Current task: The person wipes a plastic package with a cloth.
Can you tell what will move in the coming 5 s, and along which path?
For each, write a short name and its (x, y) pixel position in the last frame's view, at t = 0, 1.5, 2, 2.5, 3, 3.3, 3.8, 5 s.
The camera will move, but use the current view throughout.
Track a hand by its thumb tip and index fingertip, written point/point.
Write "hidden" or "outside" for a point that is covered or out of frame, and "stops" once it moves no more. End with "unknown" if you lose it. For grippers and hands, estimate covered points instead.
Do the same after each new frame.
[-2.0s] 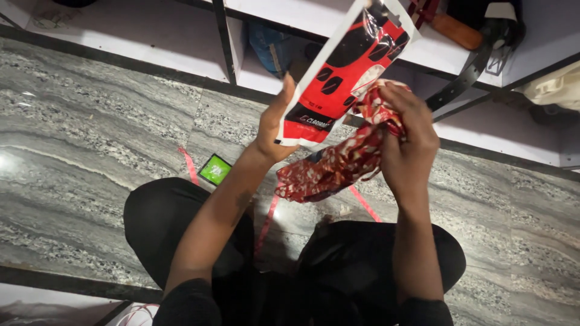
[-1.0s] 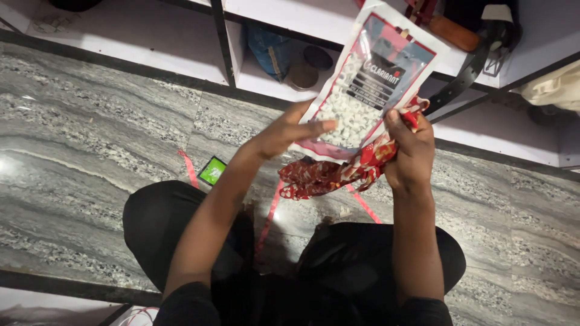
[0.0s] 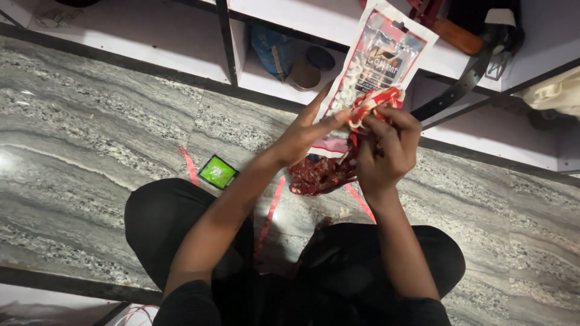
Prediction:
plastic package of white cable clips: (372, 77) (365, 67) (358, 61) (351, 56) (337, 52) (351, 63) (363, 80) (368, 87)
red and white patterned cloth: (344, 152) (320, 152) (310, 155) (316, 159) (342, 153) (330, 155) (322, 158) (369, 157)
left hand: (340, 115)/(330, 81) (293, 84)/(336, 77) (264, 70)/(328, 66) (248, 78)/(328, 67) (245, 74)/(324, 66) (264, 76)/(335, 70) (301, 83)/(351, 100) (317, 100)/(343, 85)
right hand: (370, 128)/(370, 117) (319, 149)/(319, 130) (315, 162)/(305, 142) (319, 161)/(312, 139) (350, 136)/(348, 121) (347, 144)/(337, 127) (332, 154)/(319, 137) (411, 111)/(402, 104)

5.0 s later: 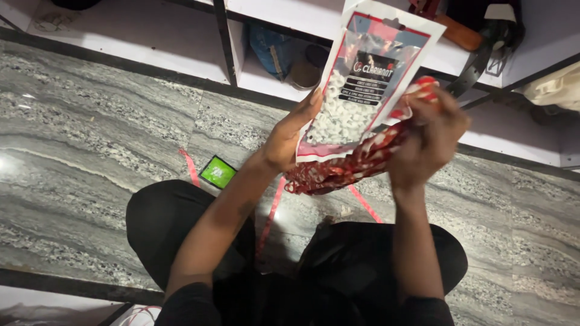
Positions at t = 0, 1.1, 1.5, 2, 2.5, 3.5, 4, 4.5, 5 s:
plastic package of white cable clips: (365, 86) (378, 102) (362, 88) (370, 91) (369, 96) (379, 110) (368, 97) (366, 98) (355, 90)
red and white patterned cloth: (367, 156) (332, 185) (383, 158) (333, 157) (342, 160) (336, 163) stops
left hand: (315, 100)/(341, 84) (325, 111)/(361, 115) (318, 102)/(343, 84) (319, 101)/(352, 90) (320, 106)/(351, 93) (328, 116)/(342, 105) (318, 100)/(346, 105) (320, 99)/(354, 114) (311, 93)/(338, 105)
right hand: (408, 110)/(399, 102) (361, 129)/(355, 120) (450, 118)/(440, 112) (351, 140)/(352, 131) (375, 135)/(366, 121) (362, 144)/(352, 132) (354, 144)/(341, 126) (349, 141)/(339, 121) (355, 143)/(345, 122)

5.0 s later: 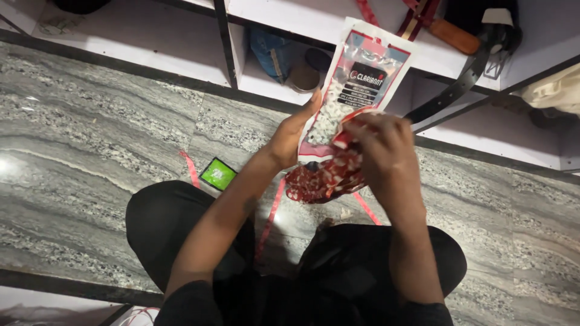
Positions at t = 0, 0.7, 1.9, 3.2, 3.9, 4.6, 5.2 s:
plastic package of white cable clips: (356, 92) (371, 108) (372, 124) (323, 63) (353, 92) (362, 100) (363, 111)
red and white patterned cloth: (335, 165) (333, 164) (371, 157) (313, 161) (316, 160) (333, 158) (348, 158)
left hand: (312, 95)/(340, 107) (313, 99)/(359, 110) (352, 136)/(366, 110) (276, 74)/(318, 69) (303, 91)/(345, 108) (323, 113)/(334, 94) (334, 116)/(349, 97)
right hand: (357, 144)/(347, 124) (361, 140)/(347, 122) (424, 115)/(412, 92) (328, 148)/(313, 130) (334, 146)/(317, 130) (355, 130)/(344, 113) (368, 122)/(359, 108)

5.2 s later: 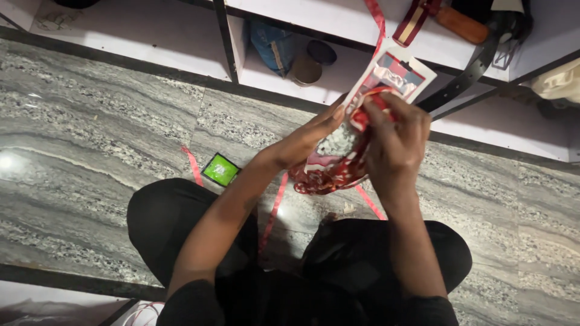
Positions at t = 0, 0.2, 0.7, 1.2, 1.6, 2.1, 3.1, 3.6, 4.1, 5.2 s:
plastic package of white cable clips: (367, 107) (369, 100) (356, 85) (359, 88) (341, 74) (368, 103) (353, 82) (340, 71) (342, 75) (357, 95)
red and white patterned cloth: (352, 156) (333, 159) (321, 158) (342, 160) (323, 161) (352, 159) (309, 161) (324, 164) (311, 166) (354, 161)
left hand: (337, 113)/(353, 93) (332, 104)/(347, 87) (309, 94)/(326, 81) (314, 101)/(326, 82) (293, 79)/(327, 66) (326, 107)/(339, 88) (303, 88)/(325, 77) (291, 77)/(327, 66) (295, 81)/(327, 66) (314, 97)/(344, 85)
right hand: (372, 119)/(363, 105) (351, 126)/(352, 115) (338, 140)/(327, 124) (366, 124)/(358, 113) (335, 155)/(331, 133) (379, 123)/(376, 119) (329, 146)/(322, 140) (344, 145)/(337, 135) (321, 165)/(317, 144) (383, 132)/(371, 121)

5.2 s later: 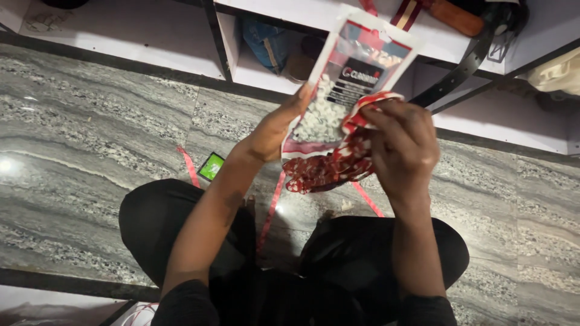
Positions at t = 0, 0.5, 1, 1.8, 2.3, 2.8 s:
plastic package of white cable clips: (348, 89) (359, 114) (355, 115) (339, 77) (341, 77) (364, 102)
red and white patterned cloth: (346, 156) (363, 153) (362, 152) (322, 159) (323, 160) (352, 154)
left hand: (304, 92)/(335, 78) (327, 119)/(344, 101) (329, 117)/(338, 103) (295, 81)/(331, 83) (289, 82)/(314, 71) (315, 114)/(334, 90)
right hand: (375, 126)/(362, 115) (401, 121)/(394, 105) (398, 114)/(382, 104) (338, 143)/(329, 126) (345, 136)/(338, 129) (391, 126)/(388, 119)

